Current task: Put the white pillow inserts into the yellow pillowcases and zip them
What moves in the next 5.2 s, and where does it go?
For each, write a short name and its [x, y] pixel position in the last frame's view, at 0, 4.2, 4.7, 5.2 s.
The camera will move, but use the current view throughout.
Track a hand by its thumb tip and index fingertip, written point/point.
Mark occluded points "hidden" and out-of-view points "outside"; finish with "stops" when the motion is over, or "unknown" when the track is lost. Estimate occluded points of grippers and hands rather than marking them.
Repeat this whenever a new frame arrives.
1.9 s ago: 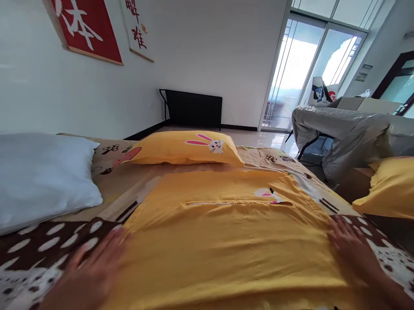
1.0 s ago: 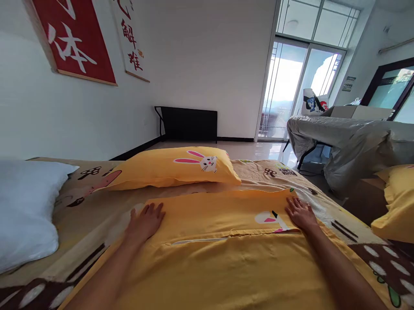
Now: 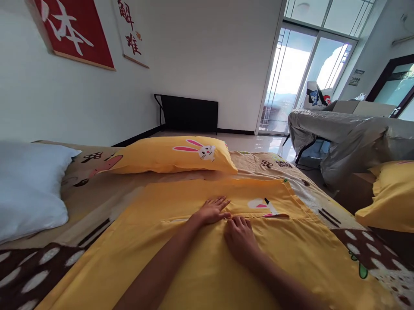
white pillow insert: [32, 188] [249, 37] [280, 225] [288, 225]
right hand: [230, 233]/[227, 224] [301, 158]/[290, 128] [225, 217]/[218, 159] [165, 196]/[164, 161]

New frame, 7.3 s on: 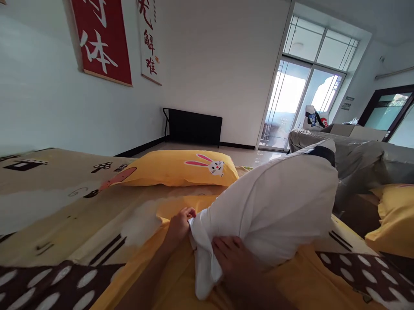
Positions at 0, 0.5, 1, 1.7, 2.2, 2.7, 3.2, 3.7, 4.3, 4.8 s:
white pillow insert: [272, 211] [273, 202] [271, 201] [269, 202] [285, 191] [301, 180] [318, 249] [316, 245] [307, 248] [304, 252]
yellow zippered pillowcase: [188, 271] [188, 271] [188, 271] [188, 271] [188, 271] [226, 269] [215, 286] [219, 307] outside outside
left hand: [191, 221]/[195, 219] [215, 262]/[233, 234] [211, 237]/[218, 240] [234, 249]/[236, 264] [242, 250]/[245, 250] [165, 231]/[170, 227] [202, 238]/[212, 233] [216, 242]/[222, 237] [210, 236]/[214, 233] [207, 223]/[214, 212]
right hand: [215, 266]/[210, 246] [230, 251]/[222, 239] [233, 250]/[228, 231] [250, 222]/[246, 208] unknown

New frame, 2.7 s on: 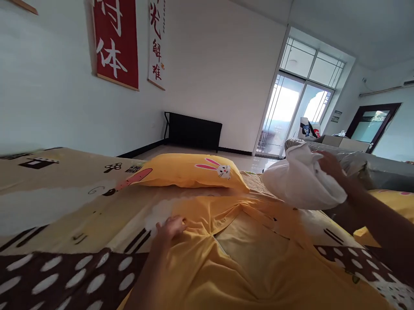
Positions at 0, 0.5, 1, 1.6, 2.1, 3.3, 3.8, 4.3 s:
white pillow insert: [303, 181] [318, 235] [316, 233] [309, 235] [307, 237] [312, 240] stops
yellow zippered pillowcase: [239, 258] [231, 270] [235, 288] [231, 291] [231, 290] [231, 278] [233, 280] [236, 275]
left hand: [185, 225]/[187, 222] [219, 230]/[227, 227] [230, 235]/[234, 231] [224, 229]/[226, 228] [223, 218]/[227, 209] [219, 219]/[221, 216] [216, 228]/[214, 231] [215, 224]/[211, 226]
right hand: [309, 159]/[305, 163] [266, 206]/[263, 205] [273, 208]/[269, 199] [260, 234]/[256, 227] [260, 239]/[250, 231] [242, 228]/[237, 222] stops

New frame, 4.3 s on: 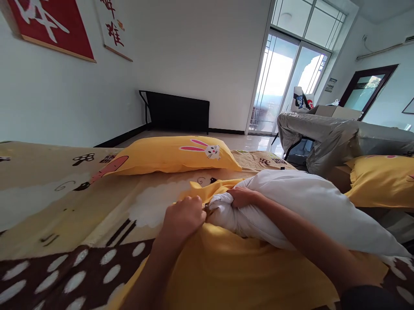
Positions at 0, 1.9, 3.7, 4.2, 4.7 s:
white pillow insert: [301, 211] [317, 221] [344, 248] [374, 270] [345, 240]
yellow zippered pillowcase: [223, 258] [224, 281] [214, 245] [211, 237] [203, 246]
left hand: [201, 209]/[198, 211] [246, 191]/[240, 194] [278, 208]/[282, 196] [278, 215]/[279, 213] [267, 241]/[266, 237]
right hand: [233, 206]/[226, 201] [226, 238]/[223, 228] [249, 200]/[248, 195] [314, 195]/[290, 186] [249, 197]/[251, 198]

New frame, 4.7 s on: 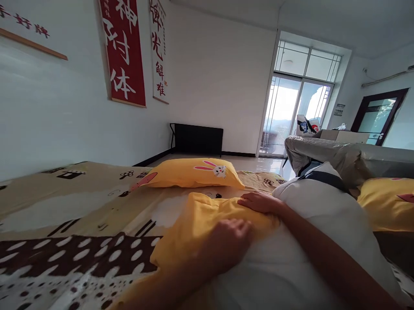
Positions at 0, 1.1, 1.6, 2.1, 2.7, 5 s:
white pillow insert: [310, 241] [284, 235] [284, 219] [278, 215] [278, 214] [286, 216]
yellow zippered pillowcase: [201, 232] [202, 226] [200, 236] [209, 230] [207, 234] [205, 225]
left hand: [243, 232]/[245, 231] [203, 182]/[199, 180] unknown
right hand: [238, 202]/[242, 206] [254, 182]/[255, 183] [219, 230]/[227, 229] [228, 215]/[229, 214] [228, 216]/[226, 209] [237, 251]/[236, 248]

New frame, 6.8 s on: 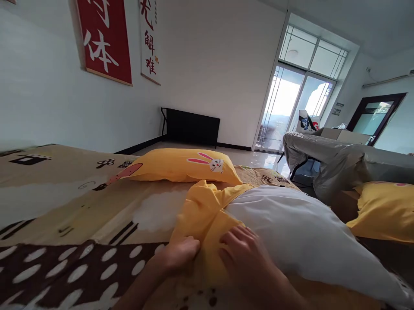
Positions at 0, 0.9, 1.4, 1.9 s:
yellow zippered pillowcase: [204, 226] [211, 222] [214, 220] [217, 219]

